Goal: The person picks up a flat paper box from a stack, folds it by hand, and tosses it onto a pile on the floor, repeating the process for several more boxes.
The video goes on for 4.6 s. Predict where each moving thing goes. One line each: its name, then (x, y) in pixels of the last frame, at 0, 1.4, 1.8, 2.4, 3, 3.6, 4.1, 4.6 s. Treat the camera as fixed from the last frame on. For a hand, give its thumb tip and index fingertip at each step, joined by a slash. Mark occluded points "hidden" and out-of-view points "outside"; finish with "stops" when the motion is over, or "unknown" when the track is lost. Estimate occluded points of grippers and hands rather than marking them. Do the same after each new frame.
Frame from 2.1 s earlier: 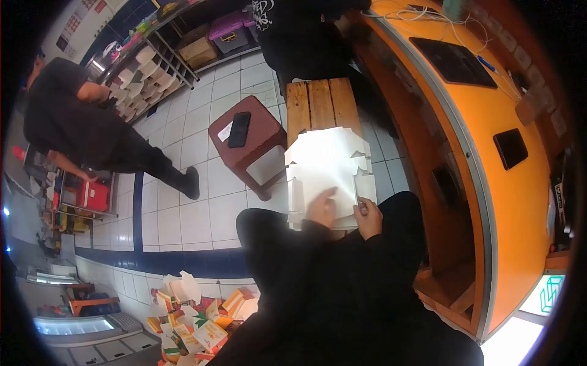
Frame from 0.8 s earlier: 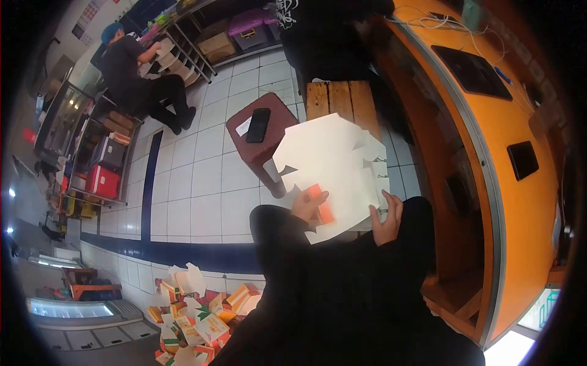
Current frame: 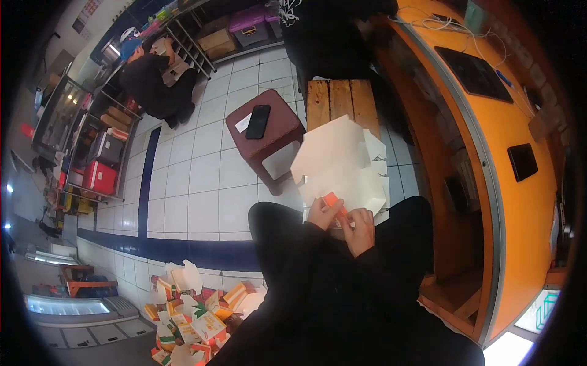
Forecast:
white paper food box with orange and green print: (337, 172) (344, 191) (343, 193) (339, 199) (341, 193) outside hidden hidden
white paper food box with orange and green print: hidden (346, 161) (346, 161) (346, 161) (346, 161) (346, 161) (346, 161) (346, 178)
left hand: (339, 199)/(332, 198) (323, 204)/(317, 205) (366, 206)/(355, 204) (362, 194)/(361, 200) (316, 227)/(314, 224) (161, 354)/(152, 361) (293, 201)/(278, 191) (315, 200)/(309, 191)
right hand: (345, 214)/(351, 216) (347, 200)/(350, 189) (381, 182)/(383, 187) (369, 196)/(373, 198) (362, 221)/(367, 220) (355, 211)/(356, 189) (374, 206)/(384, 192) (379, 202)/(389, 189)

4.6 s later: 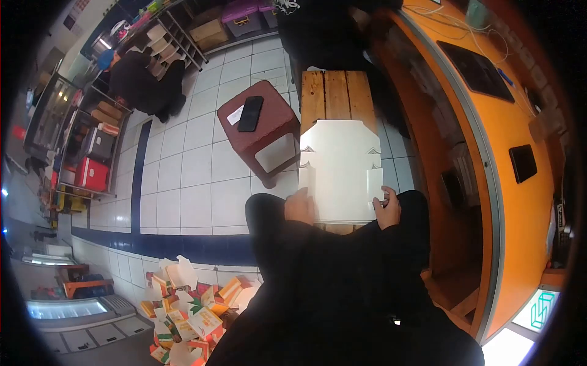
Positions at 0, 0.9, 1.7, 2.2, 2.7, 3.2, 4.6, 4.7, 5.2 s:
white paper food box with orange and green print: (341, 172) (339, 163) (340, 171) (339, 170) (334, 168) (341, 174) (322, 166) (325, 164) (333, 177)
left hand: (311, 195)/(304, 186) (308, 192)/(305, 183) (325, 212)/(318, 188) (361, 190)/(351, 186) (359, 186)/(359, 185) (364, 203)/(365, 190) (324, 186)/(318, 183) (328, 189)/(321, 184) (302, 184)/(308, 185)
right hand: (376, 197)/(386, 184) (384, 189)/(388, 180) (354, 211)/(368, 186) (356, 214)/(367, 190) (373, 208)/(374, 203) (374, 200)/(377, 196) (338, 216)/(345, 216) (341, 215)/(347, 215) (336, 215)/(340, 209)

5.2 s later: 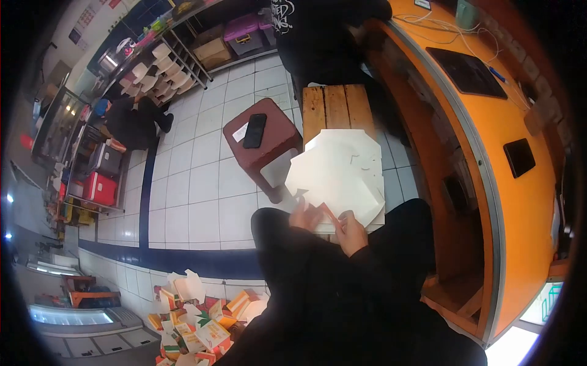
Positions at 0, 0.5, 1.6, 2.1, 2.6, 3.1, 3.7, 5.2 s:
white paper food box with orange and green print: (334, 188) (342, 191) (334, 197) (341, 199) (338, 200) (326, 201) outside hidden
white paper food box with orange and green print: hidden hidden (341, 151) (341, 151) (341, 151) (341, 151) (341, 151) (342, 184)
left hand: (305, 196)/(311, 197) (316, 204)/(316, 204) (363, 203)/(359, 207) (360, 200)/(359, 206) (340, 216)/(340, 206) (312, 231)/(311, 229) (187, 332)/(179, 331) (340, 211)/(334, 196)
right hand: (338, 224)/(342, 219) (332, 218)/(332, 213) (367, 193)/(371, 197) (366, 191)/(370, 195) (365, 215)/(368, 204) (355, 224)/(355, 217) (360, 209)/(364, 189) (365, 218)/(364, 203)

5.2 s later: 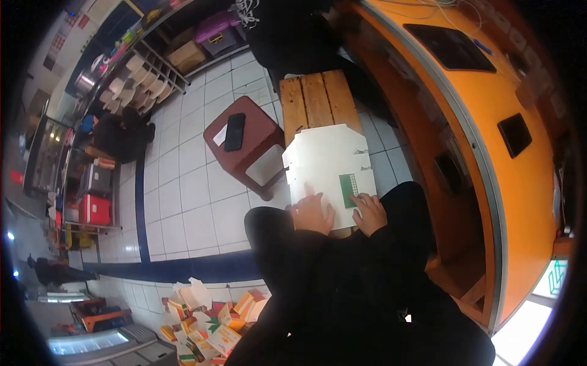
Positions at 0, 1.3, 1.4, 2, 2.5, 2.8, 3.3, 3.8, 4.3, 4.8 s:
white paper food box with orange and green print: (329, 177) (331, 173) (331, 176) (315, 180) (304, 178) (309, 172) (322, 184) (328, 187) (323, 190) (323, 191)
left hand: (330, 206)/(322, 192) (358, 199)/(358, 192) (358, 199)/(358, 190) (304, 193)/(307, 191) (306, 188)/(304, 188) (317, 194)/(308, 189) (288, 194)/(298, 193) (305, 201)/(304, 201) (305, 204)/(300, 204) (356, 203)/(348, 202)
right hand: (357, 210)/(354, 195) (365, 199)/(367, 197) (366, 198)/(369, 195) (365, 199)/(366, 195) (325, 235)/(325, 224) (334, 218)/(340, 217) (329, 218)/(332, 213) (321, 214)/(322, 211) (330, 201)/(332, 190) (360, 177)/(364, 179)

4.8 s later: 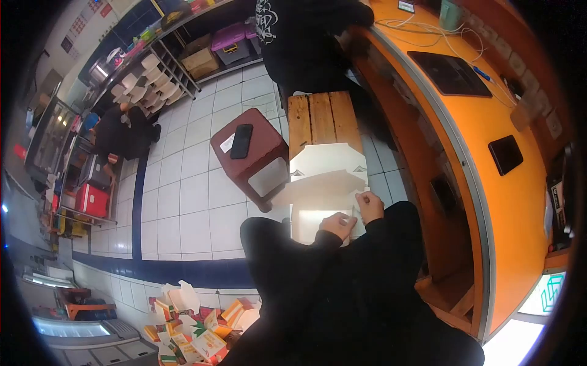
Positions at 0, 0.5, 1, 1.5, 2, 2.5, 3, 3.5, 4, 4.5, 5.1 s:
white paper food box with orange and green print: (321, 203) (322, 209) (326, 211) (137, 260) outside hidden hidden hidden hidden hidden hidden
white paper food box with orange and green print: (328, 161) (328, 161) (328, 161) (328, 161) (328, 161) (328, 161) (329, 192) (329, 192) (331, 176) (328, 178) (329, 191)
left hand: (352, 216)/(344, 216) (345, 205)/(345, 210) (299, 240)/(298, 234) (172, 286)/(172, 285) (208, 288)/(196, 284) (299, 215)/(285, 206) (302, 214)/(289, 206) (298, 213)/(288, 204) (291, 208)/(287, 197) (299, 202)/(297, 199) (313, 206)/(311, 203)
right hand: (357, 192)/(361, 195) (349, 204)/(354, 206) (347, 239)/(348, 231) (336, 228)/(336, 203) (348, 213)/(349, 194) (362, 214)/(373, 201) (362, 212)/(372, 202) (362, 213)/(373, 203) (367, 196)/(372, 185) (363, 195)/(367, 188) (350, 203)/(351, 203)

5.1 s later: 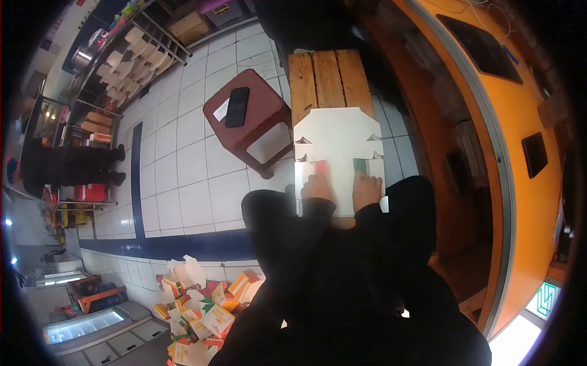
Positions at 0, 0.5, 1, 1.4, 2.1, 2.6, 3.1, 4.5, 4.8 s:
white paper food box with orange and green print: (338, 162) (335, 157) (337, 160) (339, 160) (342, 168) (340, 162) (339, 163) (341, 179) (343, 198)
left hand: (321, 179)/(318, 176) (309, 192)/(298, 177) (313, 205)/(310, 200) (324, 198)/(317, 199) (332, 218)/(329, 200) (332, 215)/(336, 209) (333, 223)/(343, 203) (344, 194)/(335, 179) (349, 211)/(342, 193)
right hand: (362, 177)/(363, 177) (374, 174)/(378, 168) (375, 196)/(380, 192) (362, 203)/(366, 199) (359, 218)/(352, 204) (352, 208)/(349, 196) (342, 147)/(340, 116) (351, 174)/(342, 167) (353, 214)/(345, 206)

